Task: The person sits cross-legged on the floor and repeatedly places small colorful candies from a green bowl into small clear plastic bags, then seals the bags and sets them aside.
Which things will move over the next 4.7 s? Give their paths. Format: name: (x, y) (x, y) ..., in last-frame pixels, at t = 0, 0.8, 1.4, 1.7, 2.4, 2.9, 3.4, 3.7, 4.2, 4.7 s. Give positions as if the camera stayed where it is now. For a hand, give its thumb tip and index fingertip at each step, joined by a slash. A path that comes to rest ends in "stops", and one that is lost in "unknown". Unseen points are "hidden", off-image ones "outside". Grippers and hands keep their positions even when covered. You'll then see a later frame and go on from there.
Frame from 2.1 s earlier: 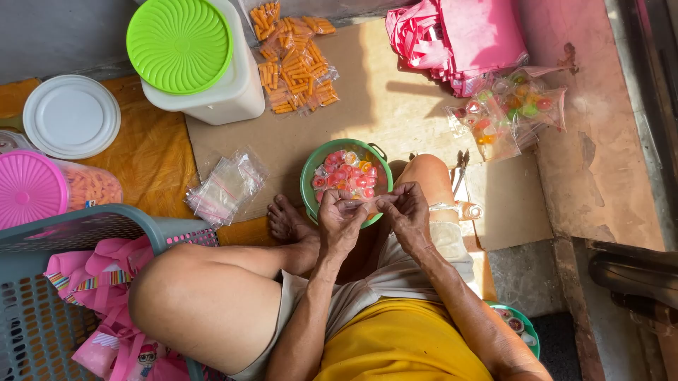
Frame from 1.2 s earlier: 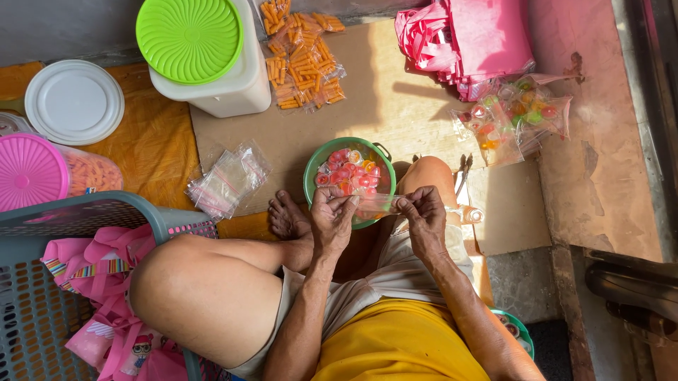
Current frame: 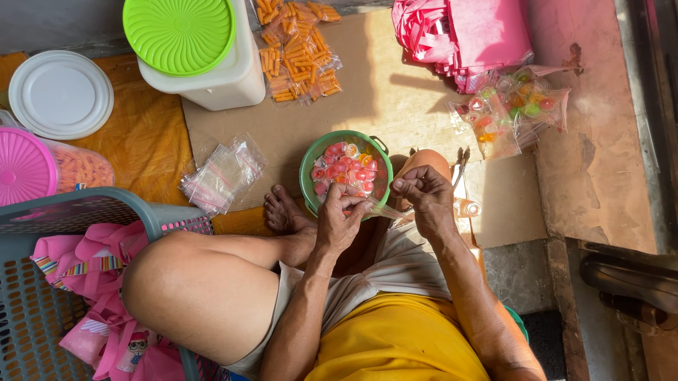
small clear plastic bag: (381, 211) (397, 218) (389, 216) (428, 156) hidden hidden hidden hidden hidden hidden
small clear plastic bag: hidden hidden hidden hidden hidden (233, 159) (228, 111) (263, 120) (303, 180) (334, 181)
left hand: (369, 203)/(357, 193) (391, 214)/(382, 209) (379, 194)/(372, 196) (354, 188)/(340, 184) (190, 159)/(196, 160) (238, 151)/(235, 142) (199, 81)/(197, 92) (230, 88)/(227, 103) (324, 184)/(312, 187) (353, 205)/(291, 178)
right hand: (394, 182)/(405, 175) (470, 242)/(491, 227) (392, 216)/(413, 233) (477, 138)/(462, 162) (424, 191)/(443, 189) (416, 177)/(436, 183) (334, 169)/(347, 138) (292, 135)/(296, 122) (350, 185)/(353, 171) (362, 181)/(368, 169)

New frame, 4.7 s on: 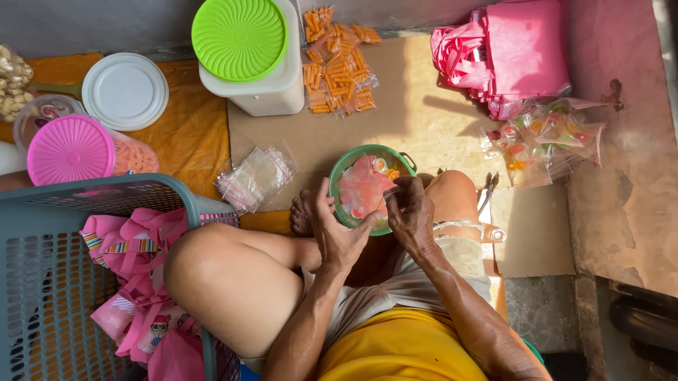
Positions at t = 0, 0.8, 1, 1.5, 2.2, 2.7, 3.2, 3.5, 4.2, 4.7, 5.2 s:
small clear plastic bag: (363, 188) (354, 181) (323, 187) (321, 190) (318, 182) (318, 180) (317, 179) (320, 174) (320, 171) (320, 166) (329, 156)
red jelly candy: hidden hidden hidden hidden (353, 193) (318, 181) (318, 181) (323, 176) hidden hidden hidden
orange jelly candy: hidden hidden hidden hidden hidden hidden hidden (380, 164) (358, 183) (357, 178) (351, 189)
left hand: (380, 213)/(324, 182) (332, 183)/(351, 189) (327, 180)/(327, 172) (315, 179)/(311, 176) (336, 179)/(334, 177) (325, 170)/(316, 167) (341, 175)/(329, 172) (344, 173)/(333, 169) (332, 170)/(335, 164) (334, 169)/(333, 161) (344, 174)/(340, 165)
right hand: (390, 192)/(396, 181) (378, 179)/(378, 174) (352, 202)/(352, 187) (368, 207)/(377, 197) (354, 198)/(352, 191) (368, 180)/(368, 174) (370, 202)/(374, 192) (388, 175)/(392, 169) (353, 189)/(366, 179) (360, 179)/(369, 180) (346, 187)/(348, 185)

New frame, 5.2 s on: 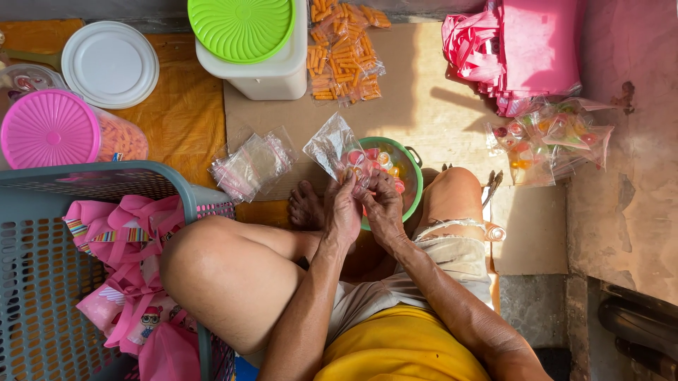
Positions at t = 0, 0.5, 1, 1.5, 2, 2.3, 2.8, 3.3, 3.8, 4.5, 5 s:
small clear plastic bag: (338, 150) (345, 147) (337, 167) (327, 173) (328, 174) (330, 173) (336, 174) (342, 173) (368, 171) (401, 206) (406, 209)
red jelly candy: hidden hidden hidden hidden hidden hidden (334, 166) (334, 161) (356, 175) (393, 217) (395, 219)
orange jelly candy: (360, 187) (349, 186) (338, 184) (329, 183) (326, 181) (328, 180) (340, 180) (355, 180) (374, 179) (409, 211) (412, 214)
left hand: (352, 170)/(348, 160) (337, 171)/(342, 164) (349, 166)/(342, 159) (326, 164)/(319, 158) (322, 163)/(316, 159) (323, 166)/(315, 162) (341, 171)/(335, 167) (345, 167)/(338, 163) (305, 179)/(346, 156) (397, 182)/(401, 191) (397, 186)/(400, 200)
right hand: (356, 185)/(357, 182) (357, 177)/(359, 181) (356, 184)/(355, 192) (352, 201)/(355, 192) (345, 203)/(353, 192) (368, 178)/(378, 169) (359, 190)/(360, 183) (362, 184)/(356, 181) (394, 171)/(393, 167) (429, 182)/(439, 176) (422, 186)/(435, 177)

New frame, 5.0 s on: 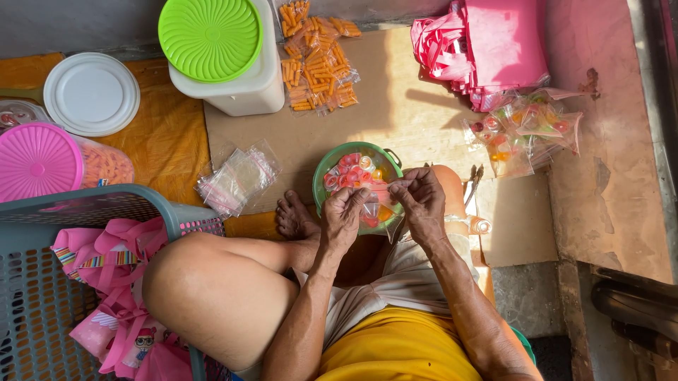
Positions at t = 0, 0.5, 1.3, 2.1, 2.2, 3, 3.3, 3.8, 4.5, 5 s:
small clear plastic bag: (379, 210) (377, 206) (376, 211) (371, 210) (370, 211) (375, 226) (383, 223) (381, 223) (380, 220) (513, 114)
red jelly candy: (370, 220) hidden hidden hidden hidden hidden (373, 242) (379, 243) (383, 239) hidden
orange jelly candy: (386, 214) (385, 212) hidden hidden hidden (369, 239) (384, 235) hidden hidden hidden
left hand: (368, 188)/(372, 201) (381, 196)/(374, 192) (379, 204)/(363, 183) (380, 209)/(369, 189) (378, 207)/(369, 185) (371, 194)/(370, 206) (370, 190)/(369, 199) (382, 201)/(380, 201) (371, 185)/(378, 196) (296, 190)/(304, 167)
right hand: (393, 187)/(405, 177) (387, 193)/(403, 181) (396, 203)/(412, 194) (385, 211)/(387, 214) (385, 212)/(387, 215) (407, 221)/(407, 229) (387, 232)/(391, 219) (392, 220)/(387, 224) (400, 208)/(389, 216) (523, 172)/(509, 175)

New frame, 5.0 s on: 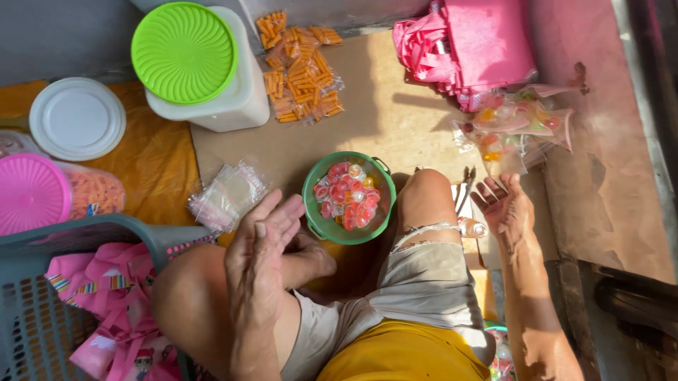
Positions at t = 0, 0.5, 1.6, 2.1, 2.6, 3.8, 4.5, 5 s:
small clear plastic bag: hidden hidden (242, 185) (225, 172) (245, 174) (352, 229) (346, 206) (288, 219)
left hand: (258, 226)/(275, 194) (225, 176)/(220, 172) (226, 175)/(232, 170) (213, 172)/(201, 165) (245, 174)/(190, 140) (370, 246)/(352, 227) (315, 225)/(339, 233) (281, 213)/(287, 204)
right hand: (514, 176)/(499, 179) (442, 191)/(448, 191) (444, 192)/(449, 196) (438, 189)/(447, 190) (310, 196)/(294, 186) (355, 234)/(359, 237) (368, 211)/(368, 192) (338, 201)/(340, 192)

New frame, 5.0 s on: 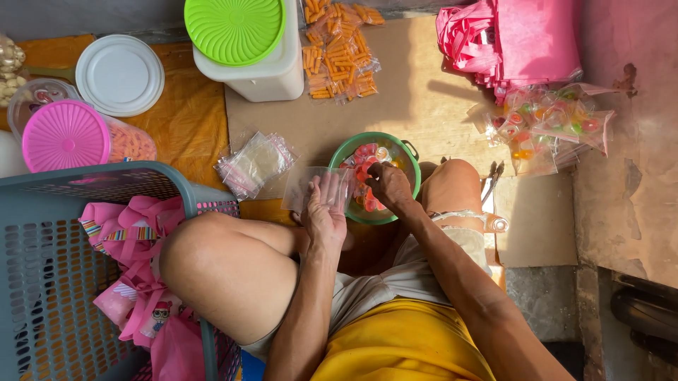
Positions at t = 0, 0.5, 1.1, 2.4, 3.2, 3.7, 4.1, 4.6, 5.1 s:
small clear plastic bag: (319, 190) (325, 191) (325, 183) (328, 176) (322, 179) (335, 176) (335, 176) (338, 180) (344, 181)
red jelly candy: hidden hidden (357, 179) (335, 173) (326, 173) (340, 171) (340, 172) (330, 171) (330, 170)
orange jelly candy: hidden hidden hidden hidden hidden (369, 181) (360, 181) (343, 177) (346, 173)
left hand: (313, 183)/(319, 176) (334, 182)/(331, 179) (344, 176)/(335, 174) (338, 173)/(338, 168) (332, 172)/(326, 166) (347, 171)/(344, 164) (353, 176)/(349, 170) (349, 178)/(342, 170) (339, 176)/(337, 169)
right hand: (366, 180)/(369, 172) (370, 187)/(367, 175) (352, 185)/(349, 186) (350, 187)/(353, 185) (358, 193)/(369, 181) (362, 189)/(370, 176) (363, 184)/(364, 178) (369, 192)/(359, 198) (376, 192)/(365, 192)

